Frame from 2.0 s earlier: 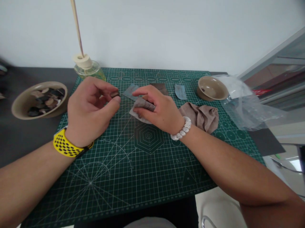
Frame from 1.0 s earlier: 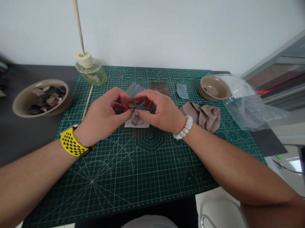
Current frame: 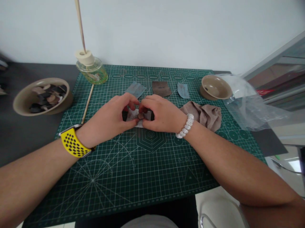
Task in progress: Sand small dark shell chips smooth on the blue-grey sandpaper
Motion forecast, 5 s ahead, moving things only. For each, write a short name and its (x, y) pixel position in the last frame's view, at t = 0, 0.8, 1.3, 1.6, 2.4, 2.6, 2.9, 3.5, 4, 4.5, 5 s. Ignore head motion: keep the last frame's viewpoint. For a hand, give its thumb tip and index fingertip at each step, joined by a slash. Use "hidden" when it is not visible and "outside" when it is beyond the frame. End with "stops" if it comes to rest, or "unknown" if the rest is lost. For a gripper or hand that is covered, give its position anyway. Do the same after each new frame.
left hand: (137, 120)/(137, 109) (138, 122)/(137, 115) stops
right hand: (143, 121)/(140, 116) (142, 121)/(144, 117) (141, 119)/(142, 117) (141, 122)/(143, 118) (140, 119)/(141, 117) (141, 122)/(142, 119) (143, 123)/(145, 118) (139, 117)/(140, 115) (143, 122)/(144, 117) (140, 119)/(141, 117) (145, 118)/(145, 115)

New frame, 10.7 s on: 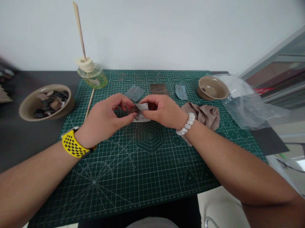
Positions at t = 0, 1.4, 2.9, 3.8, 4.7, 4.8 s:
small dark shell chip: (135, 110) (134, 109) (132, 110) (130, 106) stops
worn pale blue-grey sandpaper piece: (142, 113) (140, 109) (141, 105) (139, 109) stops
left hand: (134, 114)/(132, 111) (135, 111)/(133, 109) (132, 113)/(131, 110) (131, 108)/(130, 107) stops
right hand: (141, 113)/(138, 110) (136, 107)/(140, 113) (138, 103)/(144, 109) (135, 106)/(142, 113) stops

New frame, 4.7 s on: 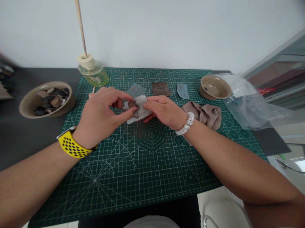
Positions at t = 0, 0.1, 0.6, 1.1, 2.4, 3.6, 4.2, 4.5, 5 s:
small dark shell chip: (132, 104) (131, 104) (135, 107) (133, 106) (135, 114) (140, 110) (141, 111) (138, 113) (141, 110)
worn pale blue-grey sandpaper piece: (139, 108) (139, 108) (141, 105) (141, 106) (137, 117) (137, 115) stops
left hand: (133, 106)/(131, 105) (132, 106)/(130, 105) (137, 110)/(135, 107) (134, 109)/(132, 106) (137, 119)/(133, 112) (138, 121)/(136, 113) stops
right hand: (136, 106)/(142, 112) (136, 104)/(143, 112) (138, 103)/(140, 110) (138, 103)/(145, 111) (135, 116)/(134, 114) (141, 112)/(138, 109) (142, 113)/(139, 110) (138, 115)/(136, 112) (142, 111)/(141, 109)

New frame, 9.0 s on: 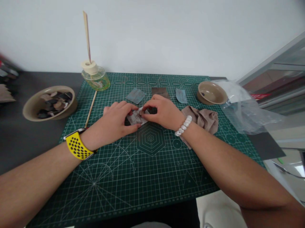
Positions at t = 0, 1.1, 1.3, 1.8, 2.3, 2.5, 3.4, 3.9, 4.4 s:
small dark shell chip: (142, 113) (140, 117) (139, 115) (134, 115) (129, 103) (130, 103) (134, 108) stops
worn pale blue-grey sandpaper piece: (137, 118) (138, 118) (139, 119) (141, 118) (147, 100) (141, 104) (144, 109) (144, 110) (141, 109)
left hand: (139, 124)/(138, 113) (139, 123)/(137, 114) (140, 121)/(138, 116) (134, 119)/(132, 115) (133, 107)/(131, 102) (136, 109)/(133, 103) (140, 113)/(138, 110) stops
right hand: (142, 116)/(140, 113) (141, 119)/(140, 116) (140, 118)/(141, 111) (142, 121)/(145, 110) (146, 106)/(139, 104) (143, 108)/(131, 106) (139, 109)/(134, 110) stops

